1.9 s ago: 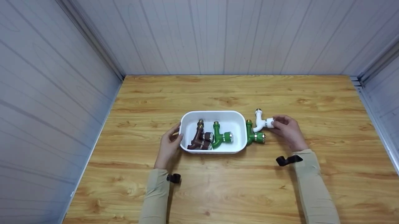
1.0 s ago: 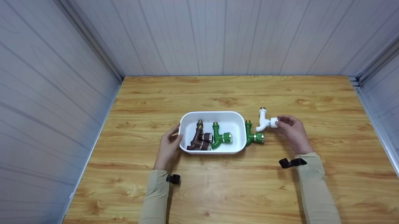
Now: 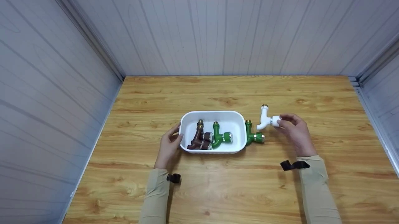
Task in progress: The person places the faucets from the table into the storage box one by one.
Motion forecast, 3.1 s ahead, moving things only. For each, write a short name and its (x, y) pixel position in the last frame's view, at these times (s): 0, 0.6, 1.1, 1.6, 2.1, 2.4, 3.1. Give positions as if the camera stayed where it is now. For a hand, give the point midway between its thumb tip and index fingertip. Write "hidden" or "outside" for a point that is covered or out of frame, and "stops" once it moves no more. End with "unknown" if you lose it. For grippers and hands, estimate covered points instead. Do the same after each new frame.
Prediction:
white faucet: (266, 120) (261, 120) (255, 123) (251, 123) (247, 124) (245, 125) (241, 126)
right hand: (276, 118) (272, 117) (265, 119) (261, 119) (258, 120) (256, 120) (252, 121)

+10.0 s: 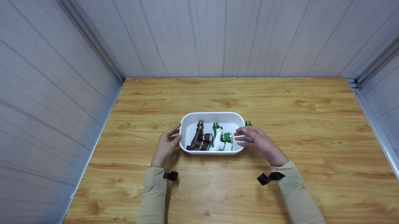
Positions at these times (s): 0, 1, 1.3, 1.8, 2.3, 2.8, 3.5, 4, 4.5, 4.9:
right hand: (237, 129) (255, 129) (261, 129) (266, 131) (269, 133) (269, 134) (265, 132) (264, 130) (262, 132) (261, 133)

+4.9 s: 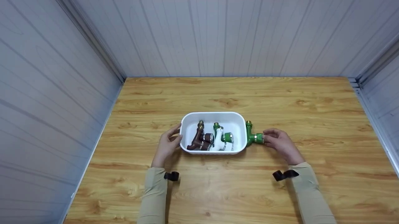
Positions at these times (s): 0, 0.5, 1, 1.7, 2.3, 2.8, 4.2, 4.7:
green faucet: (252, 137) (252, 137) (252, 137) (253, 138) (255, 139) (260, 141) (249, 135) (240, 137)
right hand: (261, 133) (260, 134) (261, 134) (262, 133) (263, 135) (268, 137) (259, 131) (249, 131)

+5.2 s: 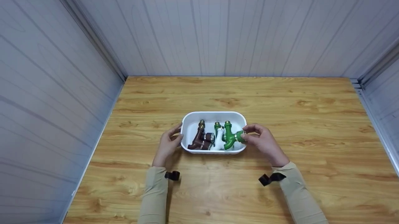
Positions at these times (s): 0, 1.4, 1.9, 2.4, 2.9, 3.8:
green faucet: (231, 137) (215, 136) (214, 134) (214, 133) (214, 132) (210, 130)
right hand: (240, 132) (222, 131) (220, 127) (220, 125) (221, 124) (230, 121)

